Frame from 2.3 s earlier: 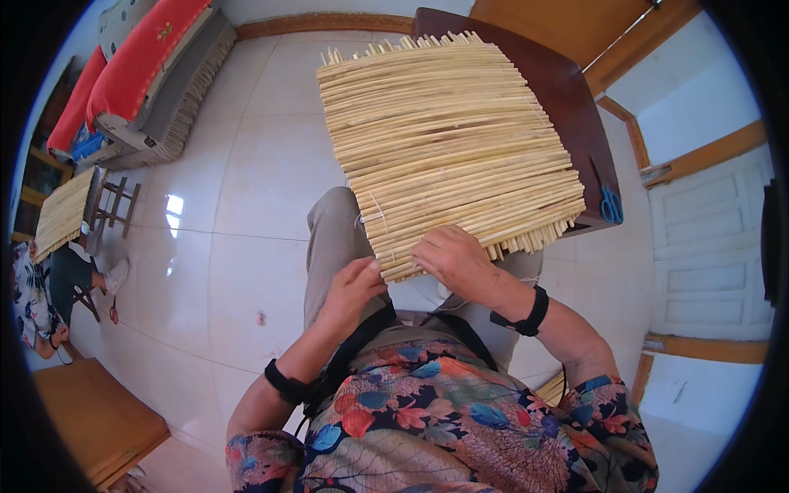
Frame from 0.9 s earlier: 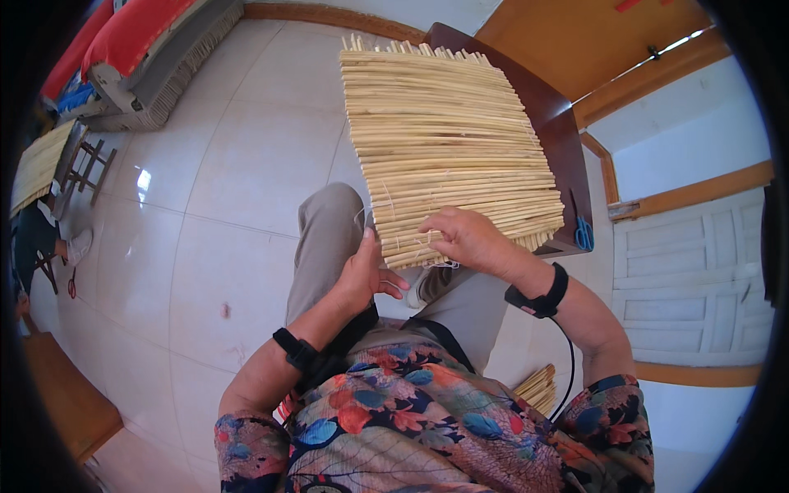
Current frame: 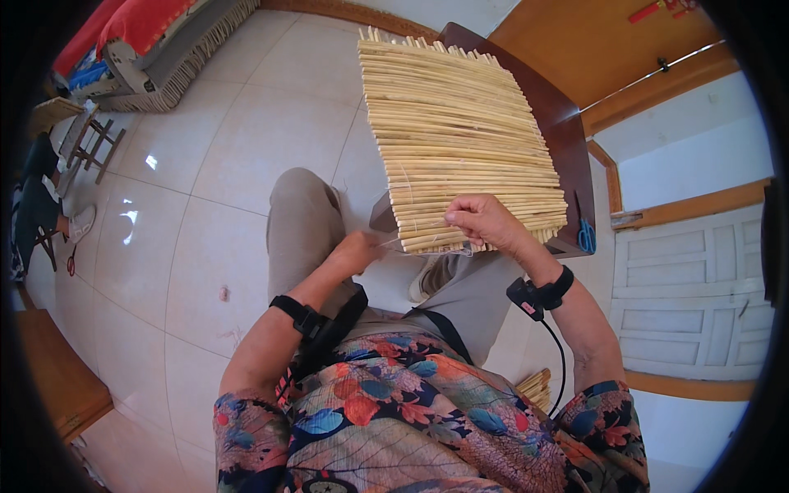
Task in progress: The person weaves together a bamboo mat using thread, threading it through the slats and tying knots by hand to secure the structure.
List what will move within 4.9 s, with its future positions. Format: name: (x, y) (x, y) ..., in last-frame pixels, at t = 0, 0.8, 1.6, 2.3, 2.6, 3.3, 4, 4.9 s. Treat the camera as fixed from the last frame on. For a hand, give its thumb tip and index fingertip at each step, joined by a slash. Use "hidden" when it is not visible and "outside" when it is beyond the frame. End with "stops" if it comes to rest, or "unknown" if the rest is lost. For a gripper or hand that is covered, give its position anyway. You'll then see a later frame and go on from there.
pinkish-white thread: (413, 250) (379, 239) (626, 161) (456, 196) (466, 194) (465, 209) (464, 216) (459, 222)
left hand: (385, 247)/(384, 253) (334, 245)/(337, 235) (429, 234)/(419, 253) (425, 232)/(413, 256) (427, 237)/(415, 257) (432, 235)/(420, 247) stops
right hand: (448, 216)/(452, 227) (452, 214)/(441, 217) (702, 128)/(692, 108) (455, 225)/(447, 217) (449, 234)/(446, 227) (442, 246)/(450, 248) (449, 235)/(457, 249) (448, 228)/(450, 240)

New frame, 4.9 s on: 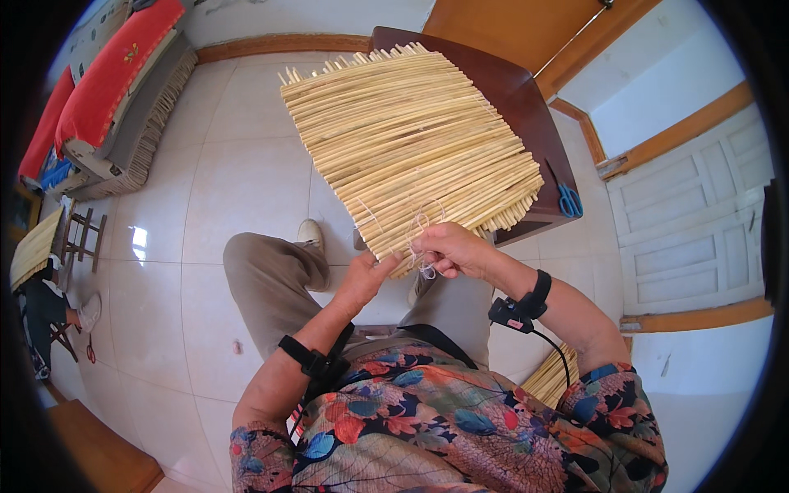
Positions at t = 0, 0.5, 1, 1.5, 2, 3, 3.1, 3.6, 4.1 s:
pinkish-white thread: (423, 234) (421, 238) (466, 180) (521, 149) (533, 142) (601, 150) (606, 157) (538, 138) (629, 161)
left hand: (399, 256)/(397, 259) (400, 257)/(400, 261) (393, 253)/(397, 258) (393, 251)/(400, 238) (401, 252)/(409, 237) (406, 246)/(407, 231) (405, 247)/(407, 233) (390, 247)/(406, 252) (371, 270)/(372, 276)
right hand: (413, 244)/(419, 254) (414, 245)/(421, 258) (509, 144)/(501, 164) (622, 76)/(607, 103) (625, 42)/(617, 69) unknown

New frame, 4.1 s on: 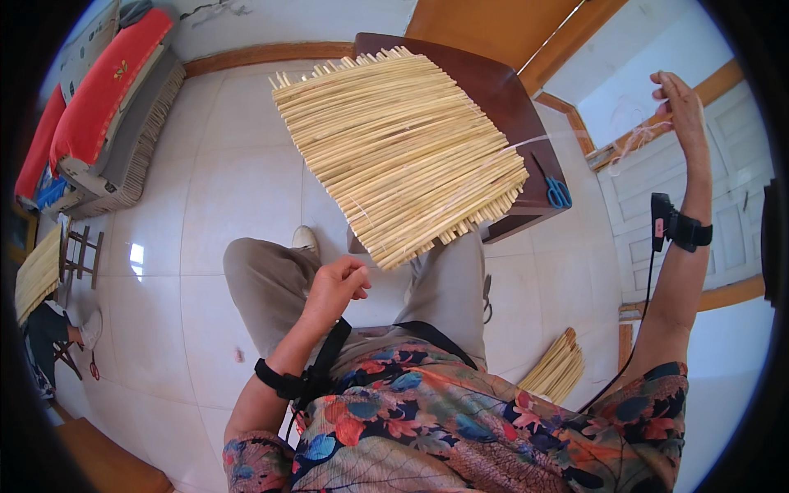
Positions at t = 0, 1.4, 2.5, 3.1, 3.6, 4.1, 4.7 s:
bamboo slat mat: (398, 150) (390, 110) (494, 163) (490, 95) (500, 95) stops
pinkish-white thread: (610, 142) hidden (471, 231) (522, 159) (543, 159) (570, 250) (577, 251)
left hand: (365, 266)/(367, 273) (354, 229)/(353, 206) (468, 213)/(513, 173) (506, 111)/(495, 88) (499, 130)/(495, 98) (498, 132)/(496, 96) (499, 129)/(497, 90)
right hand: (657, 79)/(649, 86) (468, 230)/(453, 226) (495, 207)/(474, 190) (536, 190)/(524, 171) (549, 172)/(549, 165) (525, 168)/(536, 146) (531, 161)/(538, 139)

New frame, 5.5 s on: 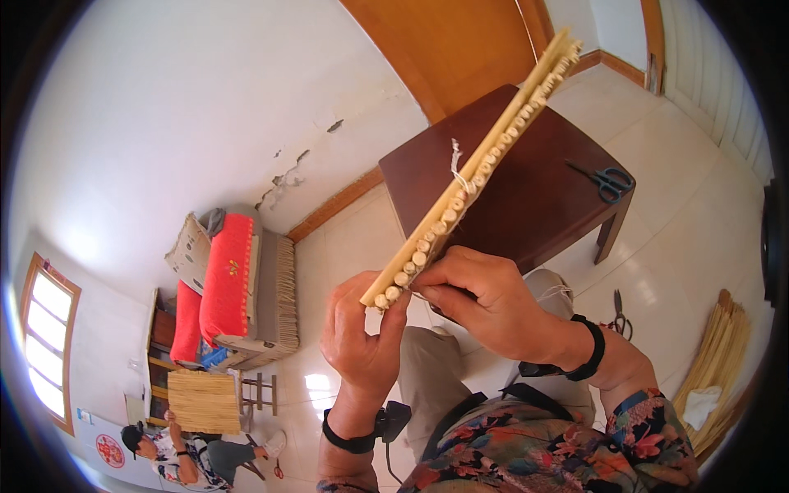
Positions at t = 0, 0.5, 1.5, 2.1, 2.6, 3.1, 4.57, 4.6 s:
bamboo slat mat: (471, 175) (517, 270) (505, 282) (506, 281) (506, 283) (511, 282) (508, 273) (508, 273)
left hand: (396, 292)/(377, 278) (452, 370)/(455, 364) (466, 392)/(462, 386) (465, 389)/(459, 385) (464, 388)/(458, 385) (468, 388)/(465, 383) (471, 377)/(469, 369) (470, 377)/(468, 369)
right hand: (431, 292)/(423, 285) (507, 380)/(495, 358) unknown

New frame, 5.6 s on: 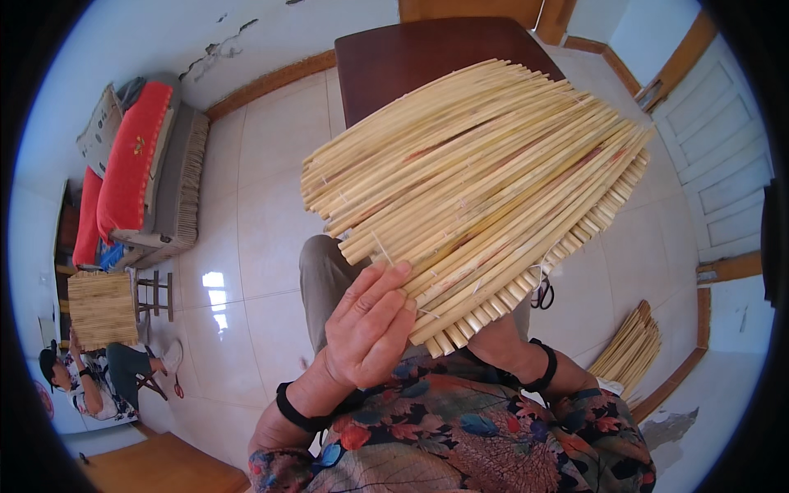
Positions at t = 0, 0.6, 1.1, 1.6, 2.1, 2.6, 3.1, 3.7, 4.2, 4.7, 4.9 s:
bamboo slat mat: (471, 195) (466, 186) (459, 184) (455, 180) (438, 169) (438, 173) (433, 170) (429, 167) (425, 155) stops
pinkish-white thread: hidden hidden hidden hidden hidden (479, 277) (451, 306) (429, 283) (404, 255) (390, 245) (386, 241)
left hand: (407, 312)/(408, 305) (410, 308)/(412, 291) (418, 318)/(407, 289) (412, 315)/(403, 291) (400, 297)/(403, 281) (379, 301)/(374, 285) (392, 277)/(409, 279) (400, 273)/(411, 271) (395, 260)/(402, 254) (397, 259)/(410, 254) (390, 255)/(409, 253)
right hand: (445, 319)/(442, 286) (443, 305)/(432, 287) (437, 292)/(420, 282) (457, 264)/(416, 269) (441, 261)/(417, 256) (453, 325)/(446, 312) (423, 284)/(423, 277) (408, 279)/(407, 274) (382, 193)/(384, 201) (366, 194)/(373, 197) (360, 187)/(367, 189)

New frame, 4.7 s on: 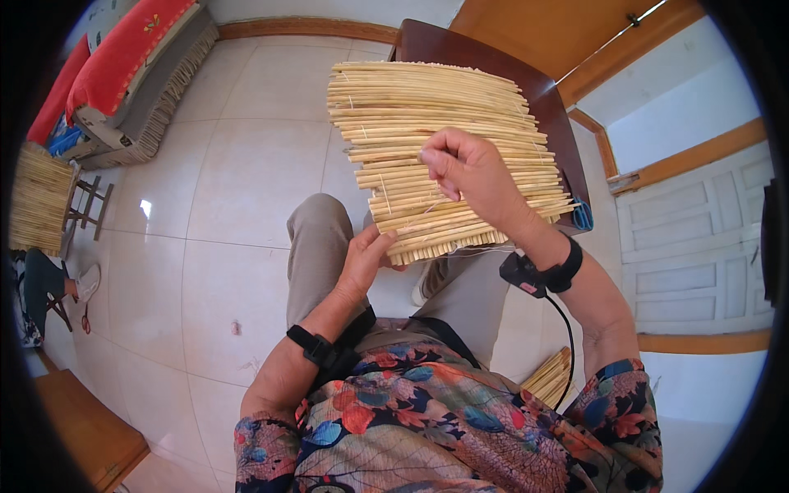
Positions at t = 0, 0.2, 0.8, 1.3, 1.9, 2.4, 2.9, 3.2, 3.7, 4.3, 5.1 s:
pinkish-white thread: (432, 207) (431, 202) (527, 175) (482, 190) (534, 142) (485, 168) (479, 166) (478, 164) (436, 186) (465, 179) (458, 182)
left hand: (392, 231)/(401, 232) (387, 225)/(399, 231) (383, 230)/(390, 246) (387, 233)/(385, 252) (389, 233)/(388, 252) (386, 233)/(386, 248) (386, 235)/(390, 248) (387, 235)/(392, 247) (383, 233)/(390, 224) (385, 232)/(396, 225) (395, 237)/(396, 226)
right hand: (424, 154)/(425, 161) (425, 146)/(424, 151) (637, 64)/(631, 56) (409, 230)/(415, 224) (658, 64)/(657, 60) (415, 228)/(411, 217) (405, 231)/(408, 230) (425, 212)/(425, 221) (434, 167)/(426, 171) (432, 194)/(422, 200) (444, 185)/(429, 187)

